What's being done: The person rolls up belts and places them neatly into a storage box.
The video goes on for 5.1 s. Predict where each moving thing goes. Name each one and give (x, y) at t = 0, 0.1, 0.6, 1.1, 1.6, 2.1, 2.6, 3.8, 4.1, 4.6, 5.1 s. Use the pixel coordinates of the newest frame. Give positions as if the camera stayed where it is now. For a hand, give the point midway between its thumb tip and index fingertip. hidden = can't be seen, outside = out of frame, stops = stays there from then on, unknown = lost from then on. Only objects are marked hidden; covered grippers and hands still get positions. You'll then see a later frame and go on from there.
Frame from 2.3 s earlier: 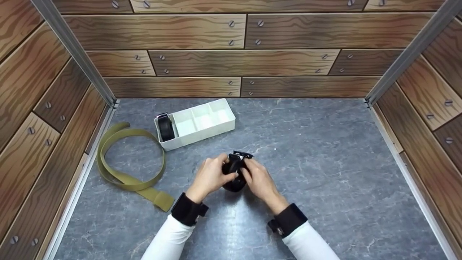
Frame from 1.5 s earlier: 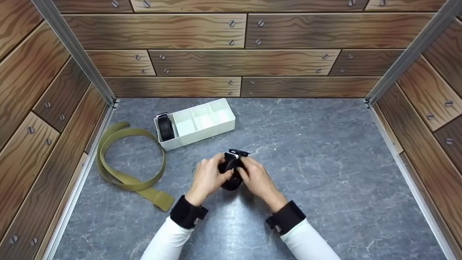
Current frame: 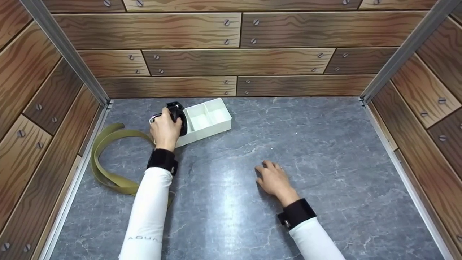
rolled black belt with dark buckle: (178, 118) (179, 118) (180, 118) (182, 120) (185, 121) (187, 123) (191, 124) (189, 121) stops
left hand: (183, 120) (183, 119) (186, 117) (188, 120) (192, 123) (194, 126) (197, 125) (203, 149) (203, 147) (193, 148) (166, 169)
right hand: (262, 174) (262, 174) (261, 174) (261, 174) (261, 174) (244, 155) (239, 146) (240, 147) (242, 145) (238, 151) (241, 171)

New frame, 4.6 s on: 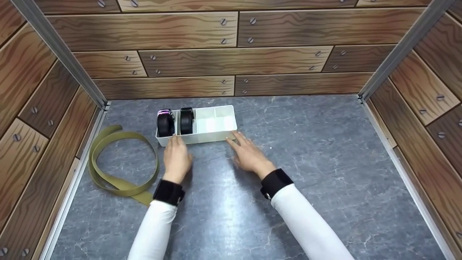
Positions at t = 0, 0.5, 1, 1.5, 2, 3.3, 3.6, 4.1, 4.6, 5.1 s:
olive green canvas belt: (123, 164) (123, 163) (132, 166) (171, 176) (204, 173) (257, 168) (256, 167) (255, 166) (252, 162) (250, 157)
left hand: (192, 149) (164, 171) (182, 179) (222, 191) (213, 195) (192, 176) (193, 178) (193, 175) (208, 188) (195, 180)
right hand: (237, 151) (240, 171) (241, 180) (235, 183) (260, 185) (324, 166) (318, 168) (311, 167) (307, 165) (308, 165)

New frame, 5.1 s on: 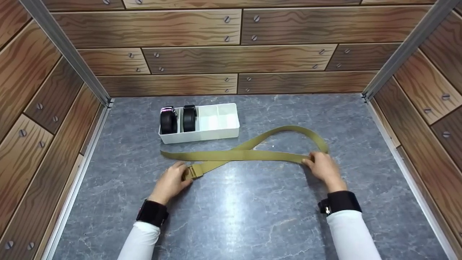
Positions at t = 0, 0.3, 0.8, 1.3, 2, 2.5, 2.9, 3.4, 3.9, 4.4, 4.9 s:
olive green canvas belt: (253, 155) (251, 156) (251, 158) (250, 158) (264, 154) (261, 150) (259, 150) (253, 151) stops
left hand: (197, 177) (195, 161) (199, 156) (197, 159) (234, 181) (219, 184) (213, 180) (222, 176) (231, 180) (224, 178) (232, 174)
right hand: (310, 164) (307, 167) (306, 173) (306, 170) (261, 179) (271, 176) (267, 178) (257, 183) (247, 180) (244, 183) (243, 186)

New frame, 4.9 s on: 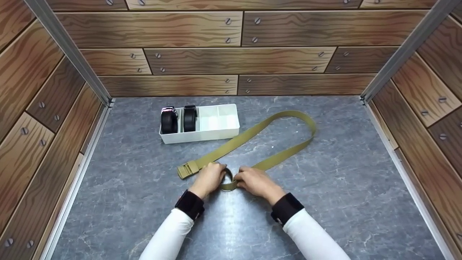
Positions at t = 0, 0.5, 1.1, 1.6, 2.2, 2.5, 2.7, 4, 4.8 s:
left hand: (232, 174) (235, 176) (239, 179) (240, 179) (239, 176) (237, 181) (239, 183) (235, 189) (227, 178)

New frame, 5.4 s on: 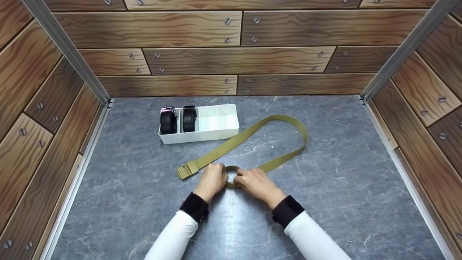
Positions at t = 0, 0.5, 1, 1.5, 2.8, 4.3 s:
olive green canvas belt: (245, 155) (244, 155) (243, 155) (242, 156) (240, 158) (236, 160)

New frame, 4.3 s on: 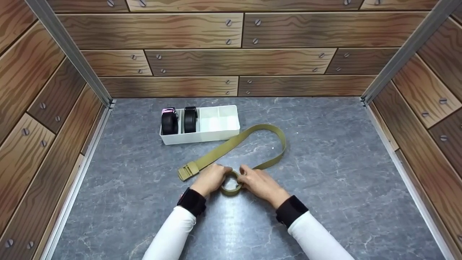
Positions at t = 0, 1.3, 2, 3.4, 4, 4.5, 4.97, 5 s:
olive green canvas belt: (237, 161) (234, 161) (233, 161) (231, 163) (230, 165) stops

